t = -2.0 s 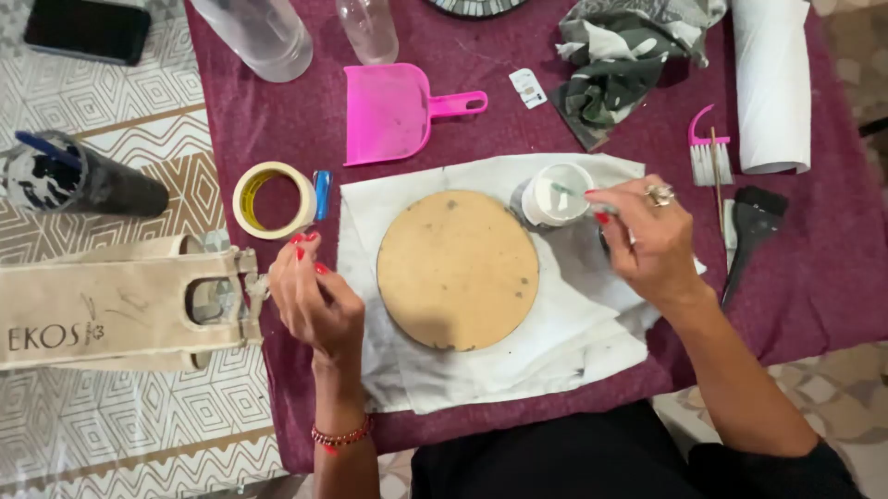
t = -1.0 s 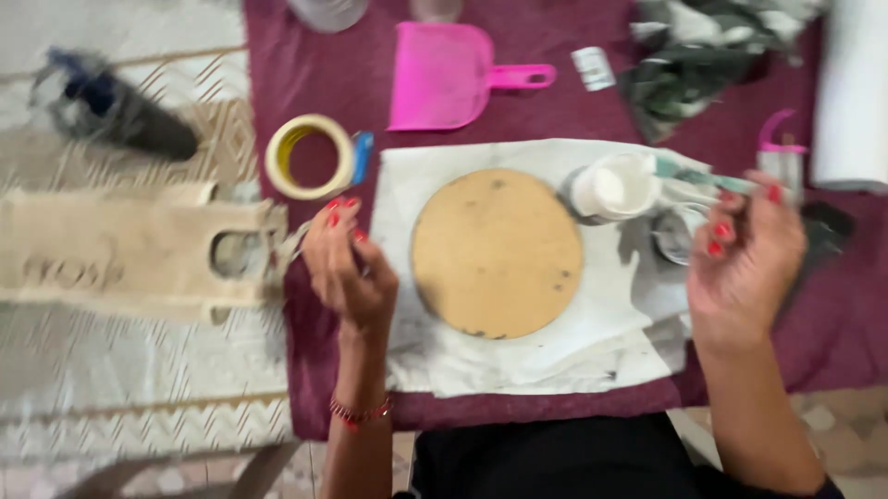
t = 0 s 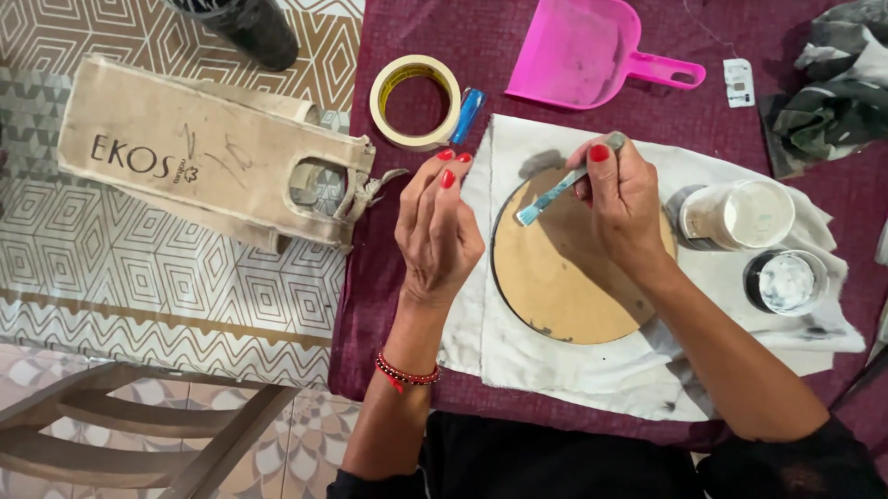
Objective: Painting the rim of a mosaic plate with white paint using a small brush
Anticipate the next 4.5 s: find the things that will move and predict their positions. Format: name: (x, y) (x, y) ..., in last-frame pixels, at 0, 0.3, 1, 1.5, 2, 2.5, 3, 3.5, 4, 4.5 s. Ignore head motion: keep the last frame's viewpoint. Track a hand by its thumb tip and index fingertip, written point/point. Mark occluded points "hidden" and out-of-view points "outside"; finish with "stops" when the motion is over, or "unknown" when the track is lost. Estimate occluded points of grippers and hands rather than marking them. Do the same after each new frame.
round mosaic plate with wooden back: (580, 255) (580, 255) (580, 255) (580, 255) (580, 255) (580, 255) (580, 255) (613, 269) (591, 224) (630, 240)
small teal paintbrush: (566, 182) (567, 179) (610, 187) (613, 177) (631, 170) (642, 225) (650, 219) (674, 205) (845, 205) outside
left hand: (452, 188)/(456, 172) (449, 188)/(454, 170) (519, 280)/(492, 244) (533, 287)/(496, 230) (560, 281)/(516, 220) (550, 274)/(496, 223) (556, 277)/(467, 215) (627, 293)/(544, 222) (571, 303)/(564, 239) (652, 315)/(652, 252)
right hand: (599, 141)/(572, 166) (594, 139)/(571, 163) (671, 133)/(633, 154) (675, 130)/(641, 145) (681, 126)/(655, 143) (684, 166)/(656, 191) (692, 160)/(669, 180) (725, 159)/(700, 171) outside/(868, 209) outside

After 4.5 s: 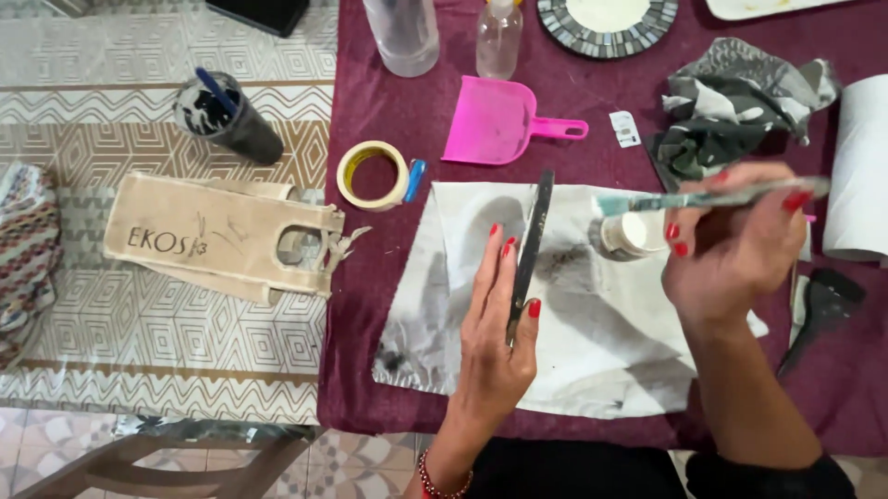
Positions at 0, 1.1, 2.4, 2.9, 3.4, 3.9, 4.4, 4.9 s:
round mosaic plate with wooden back: (530, 252) (533, 254) (546, 277) (547, 278) (546, 284) stops
small teal paintbrush: (708, 198) (746, 207) (662, 211) (658, 205) (717, 242) (700, 240) (702, 239) (701, 233)
left hand: (530, 301)/(510, 251) (528, 295)/(523, 246) (544, 331)/(556, 285) (549, 333)/(558, 287) (551, 339)/(560, 296) (547, 339)/(562, 297) (545, 343)/(561, 299) (541, 347)/(564, 302)
right hand: (792, 191)/(721, 198) (789, 207)/(759, 202) (713, 153)/(672, 190) (708, 149)/(665, 186) (794, 235)/(735, 234) (760, 234)/(712, 233) (758, 230)/(712, 234) (754, 220)/(712, 227)

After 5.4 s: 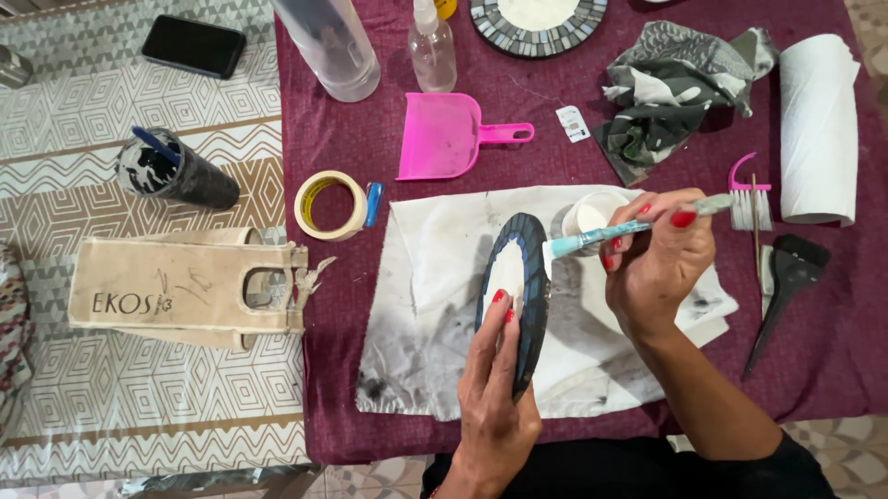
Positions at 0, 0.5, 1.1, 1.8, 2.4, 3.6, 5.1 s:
small teal paintbrush: (635, 226) (638, 224) (637, 236) (642, 235) (637, 232) (649, 249) (652, 258)
right hand: (678, 207)/(648, 218) (683, 203)/(652, 215) (682, 216)/(646, 227) (696, 223)/(655, 227) (682, 214)/(648, 224) (691, 238)/(660, 245) (699, 251)/(662, 255)

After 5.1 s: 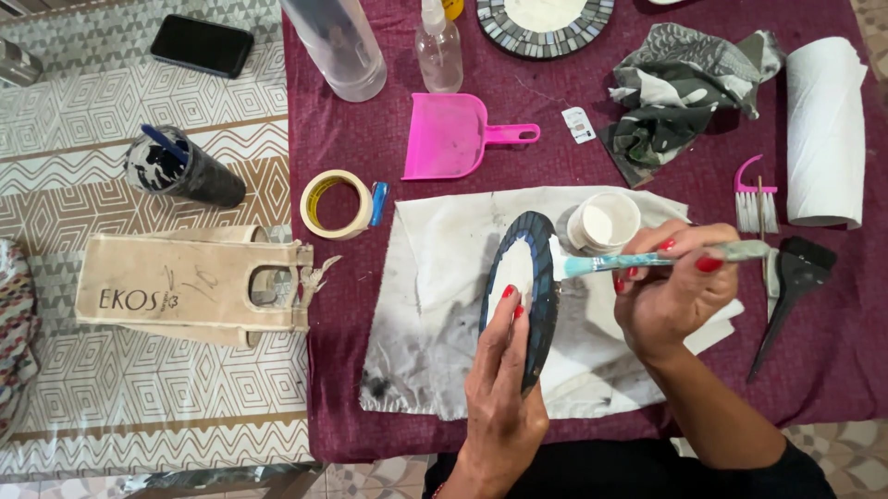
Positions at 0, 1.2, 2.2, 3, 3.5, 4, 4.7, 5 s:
small teal paintbrush: (660, 258) (659, 241) (651, 238) (666, 275) (663, 275) (672, 272) (665, 263) (665, 265)
right hand: (708, 252)/(670, 256) (712, 234)/(671, 235) (697, 221)/(660, 234) (717, 276)/(676, 267) (711, 273)/(675, 269) (722, 271)/(679, 266) (708, 254)/(671, 259) (708, 259)/(672, 263)

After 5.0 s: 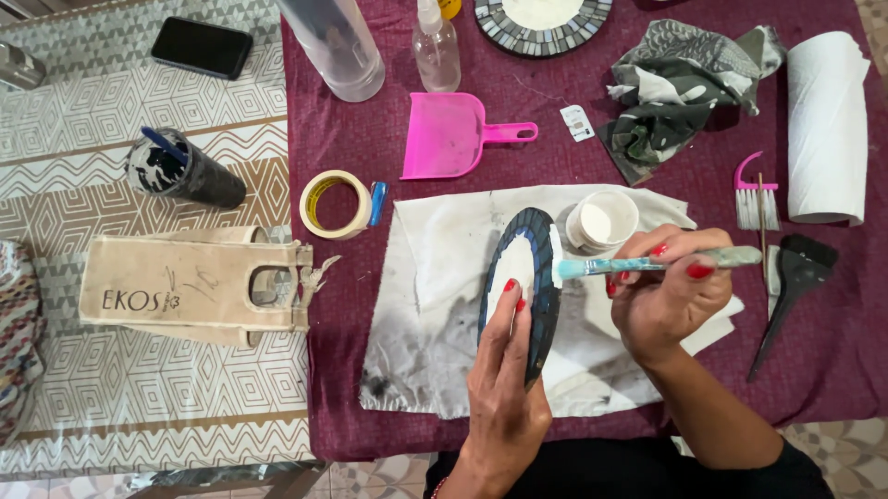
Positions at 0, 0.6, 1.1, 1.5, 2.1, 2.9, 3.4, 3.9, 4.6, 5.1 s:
small teal paintbrush: (658, 263) (655, 278) (661, 284) (665, 284) (685, 249) (670, 228) (681, 229) (651, 230) (707, 298) (657, 288)
left hand: (515, 356)/(529, 308) (515, 353)/(526, 307) (514, 354)/(526, 305) (517, 349)/(528, 306) (511, 349)/(507, 303) (508, 345)/(498, 298) (512, 339)/(504, 294) (518, 341)/(503, 295) (519, 346)/(514, 311) (516, 348)/(518, 315)
right hand: (699, 257)/(665, 262) (701, 276)/(663, 271) (710, 286)/(670, 280) (717, 285)/(677, 276) (704, 253)/(696, 248) (701, 228)/(677, 221) (713, 226)/(699, 223) (667, 228)/(656, 223) (761, 299)/(738, 288) (708, 272)/(681, 278)

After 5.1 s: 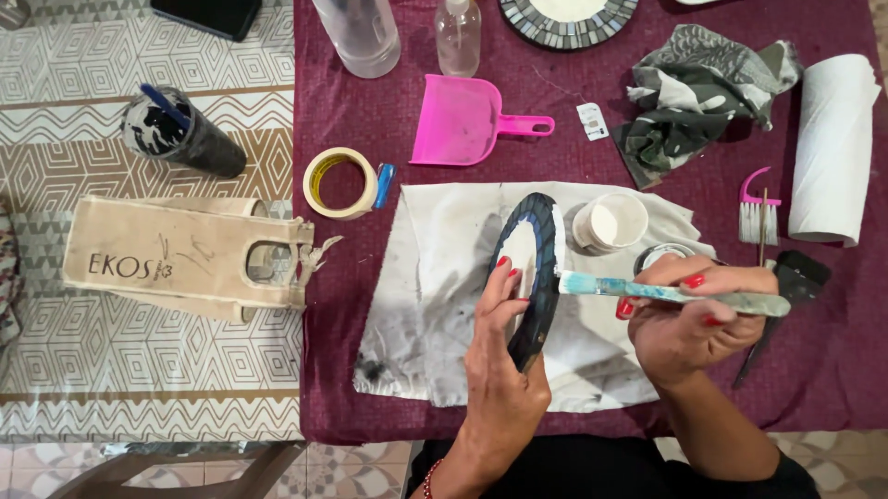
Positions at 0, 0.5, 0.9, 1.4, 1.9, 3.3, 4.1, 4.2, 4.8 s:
small teal paintbrush: (670, 292) (662, 297) (666, 291) (669, 287) (681, 285) (678, 271) (682, 271) (677, 274) (664, 293)
right hand: (725, 281)/(693, 284) (700, 311)/(692, 290) (709, 290)/(695, 285) (707, 296)/(689, 285) (732, 279)/(706, 283) (714, 263)/(696, 265) (726, 263)/(702, 262) (723, 273)/(699, 271) (706, 294)/(689, 287)

